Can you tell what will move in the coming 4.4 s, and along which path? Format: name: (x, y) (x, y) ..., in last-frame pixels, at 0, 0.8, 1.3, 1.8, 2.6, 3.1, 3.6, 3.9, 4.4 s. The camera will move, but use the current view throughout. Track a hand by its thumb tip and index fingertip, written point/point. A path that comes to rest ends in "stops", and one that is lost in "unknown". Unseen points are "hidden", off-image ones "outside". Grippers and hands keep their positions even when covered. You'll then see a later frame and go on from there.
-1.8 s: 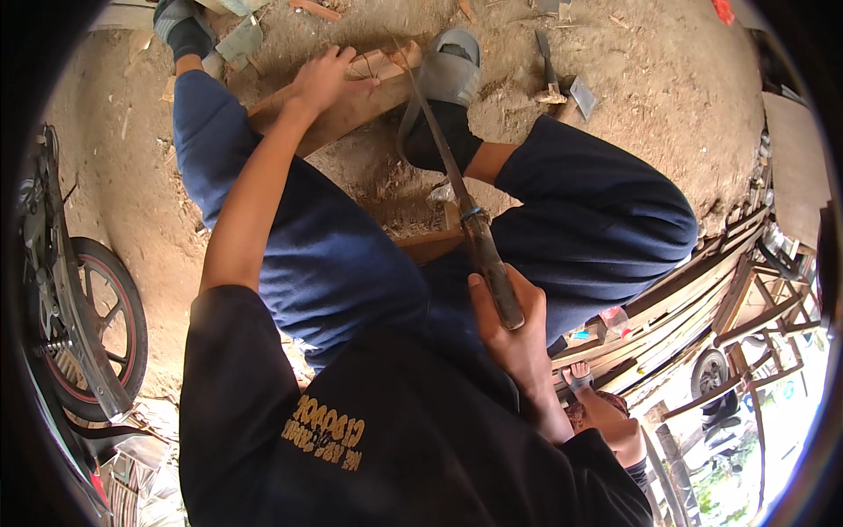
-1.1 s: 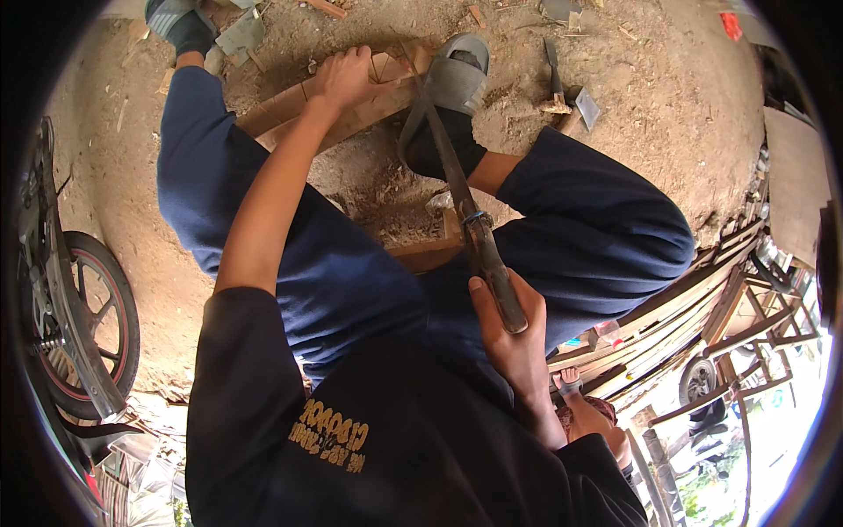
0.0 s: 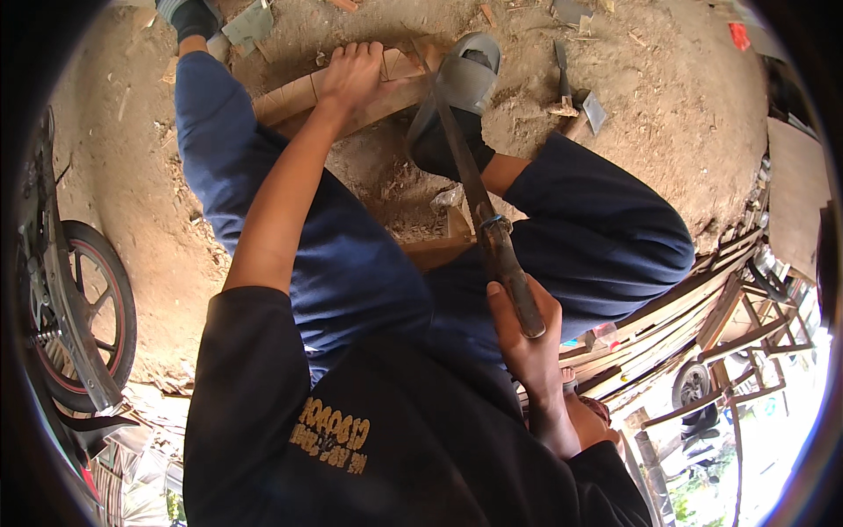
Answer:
hand saw with wooden handle: (485, 213) (485, 192) (471, 174) (481, 196) (507, 210) (495, 205) (495, 231) (480, 227) (495, 251)
left hand: (401, 81)/(371, 56) (405, 89)/(374, 64) (398, 91)/(379, 58) (394, 87)/(377, 55) (404, 75)/(391, 45) (403, 87)/(392, 61) (404, 86)/(386, 59) stops
right hand: (493, 286)/(499, 304) (492, 263)/(501, 282) (477, 235)/(484, 250) (490, 262)/(496, 278) (515, 283)/(518, 301) (506, 276)/(508, 291) (501, 300)/(505, 316) (486, 299)/(491, 316) (491, 313)/(496, 327)

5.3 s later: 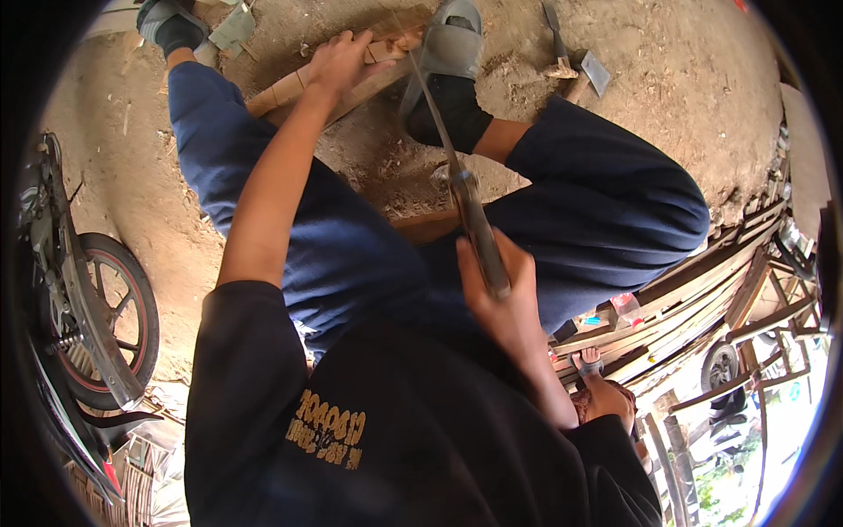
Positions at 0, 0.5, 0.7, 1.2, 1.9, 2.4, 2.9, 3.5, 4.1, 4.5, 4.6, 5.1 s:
hand saw with wooden handle: (457, 169) (482, 206) (465, 178) (468, 192) (463, 196) (451, 149) (466, 189) (472, 183) (457, 142) (474, 173) (478, 184) (465, 141)
right hand: (468, 256)/(477, 266) (477, 268)/(485, 285) (472, 255)/(477, 268) (470, 255)/(478, 270) (463, 256)/(469, 267) (455, 235)/(463, 251) (467, 259)/(476, 272) (475, 252)/(483, 259) (468, 228)/(477, 241) (480, 250)/(488, 259) (480, 261)/(488, 273) (479, 222)/(486, 236)

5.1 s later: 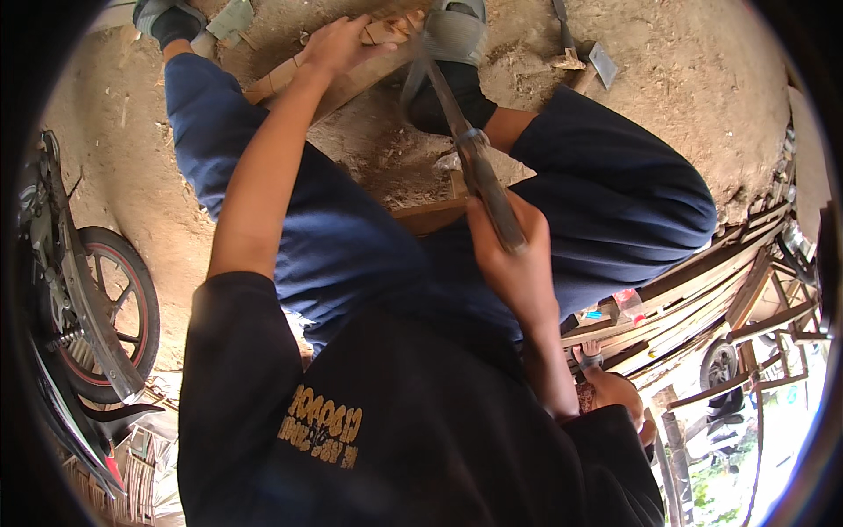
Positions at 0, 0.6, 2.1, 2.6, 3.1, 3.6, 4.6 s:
hand saw with wooden handle: (464, 133) (469, 132) (478, 160) (490, 176) (466, 152) (494, 193) (499, 205)
right hand: (478, 216)/(486, 231) (486, 219)/(489, 227) (494, 238)/(499, 253) (499, 246)/(505, 264) (482, 233)/(489, 248) (505, 260)/(512, 277) (506, 278)/(510, 291)

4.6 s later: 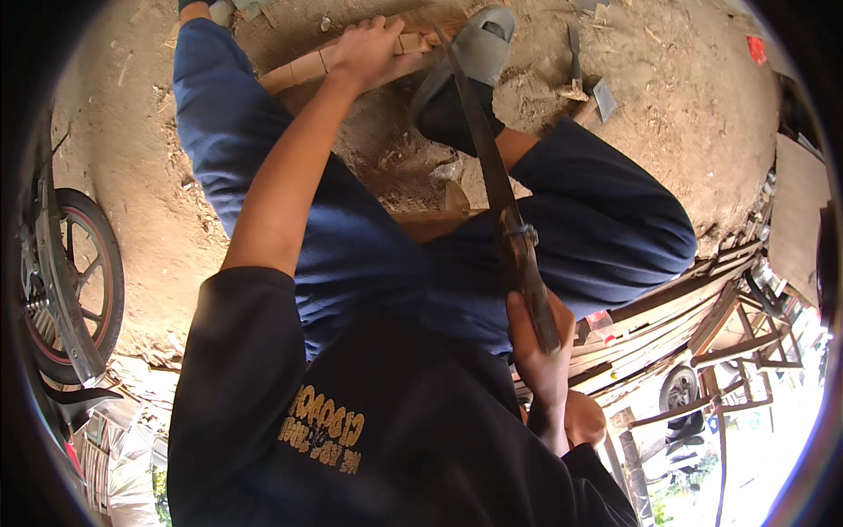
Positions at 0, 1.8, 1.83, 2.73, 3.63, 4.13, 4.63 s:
hand saw with wooden handle: (508, 217) (503, 208) (502, 192) (504, 213) (486, 167) (506, 217) (509, 194)
right hand: (509, 288)/(510, 301) (509, 274)/(512, 287) (510, 268)/(512, 280) (508, 284)/(511, 299) (496, 241)/(499, 256) (504, 286)/(510, 299) (515, 270)/(517, 286)

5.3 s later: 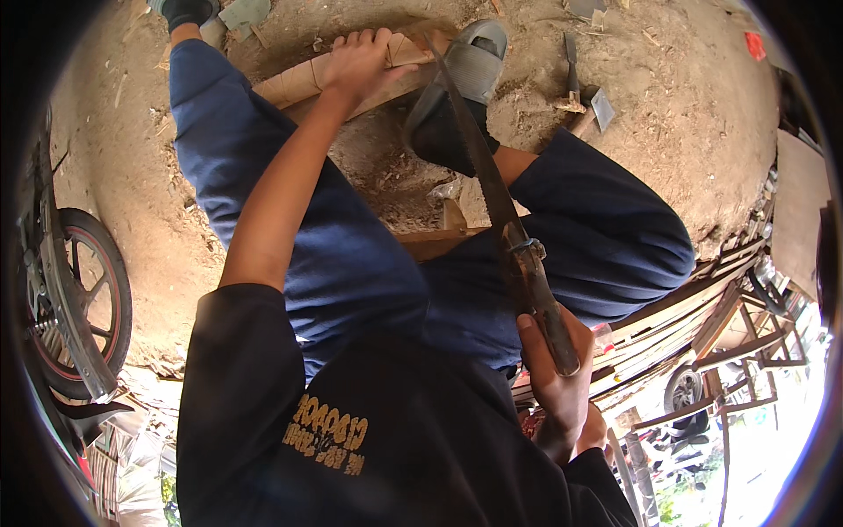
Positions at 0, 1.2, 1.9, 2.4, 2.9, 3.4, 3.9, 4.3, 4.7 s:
hand saw with wooden handle: (511, 232) (510, 236) (502, 223) (503, 220) (511, 209) (560, 213) (534, 157) (524, 118) (513, 104)
curved wooden piece with marked lines: (342, 69) (343, 66) (341, 63) (346, 69) (327, 57) (391, 82) (382, 62) (383, 63) (389, 66)
left hand: (409, 67)/(382, 38) (410, 66)/(382, 33) (407, 67)/(381, 38) (410, 72)/(389, 37) (402, 50)/(365, 17) (472, 95)/(444, 55) (472, 68)/(436, 28) (468, 69)/(430, 32) (469, 69)/(429, 37)
right hand: (522, 316)/(526, 333) (512, 317)/(517, 332) (507, 306)/(514, 323) (509, 295)/(514, 312) (525, 293)/(529, 308) (552, 290)/(548, 305) (531, 227)/(531, 248) (528, 188)/(529, 207) (522, 170)/(517, 176)

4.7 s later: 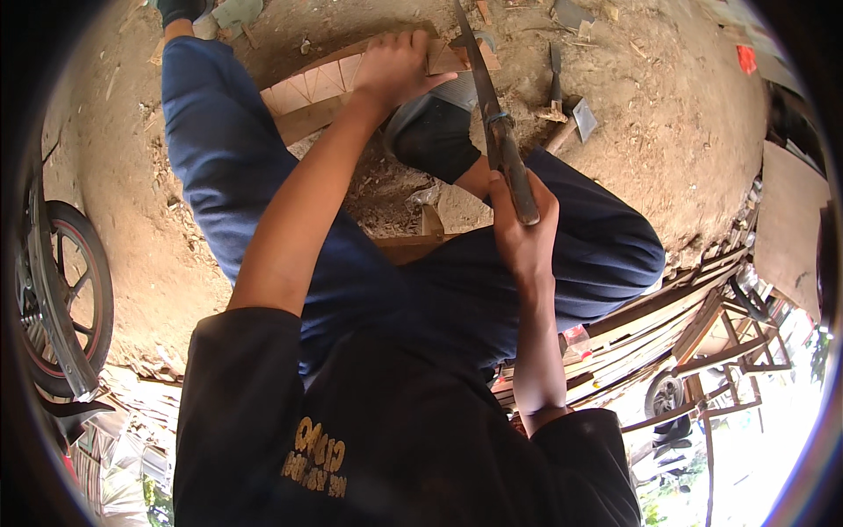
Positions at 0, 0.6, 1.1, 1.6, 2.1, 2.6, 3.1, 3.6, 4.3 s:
hand saw with wooden handle: (493, 112) (513, 176) (502, 176) (510, 189) (507, 176) (508, 210) (511, 206) (505, 135) (500, 165)
right hand: (499, 177)/(493, 184) (515, 243)/(516, 255) (500, 248)/(505, 268) (506, 268)/(513, 289) (503, 252)/(507, 272) (505, 279)/(510, 298) (508, 274)/(512, 290) (510, 199)/(504, 203) (500, 221)/(501, 232)

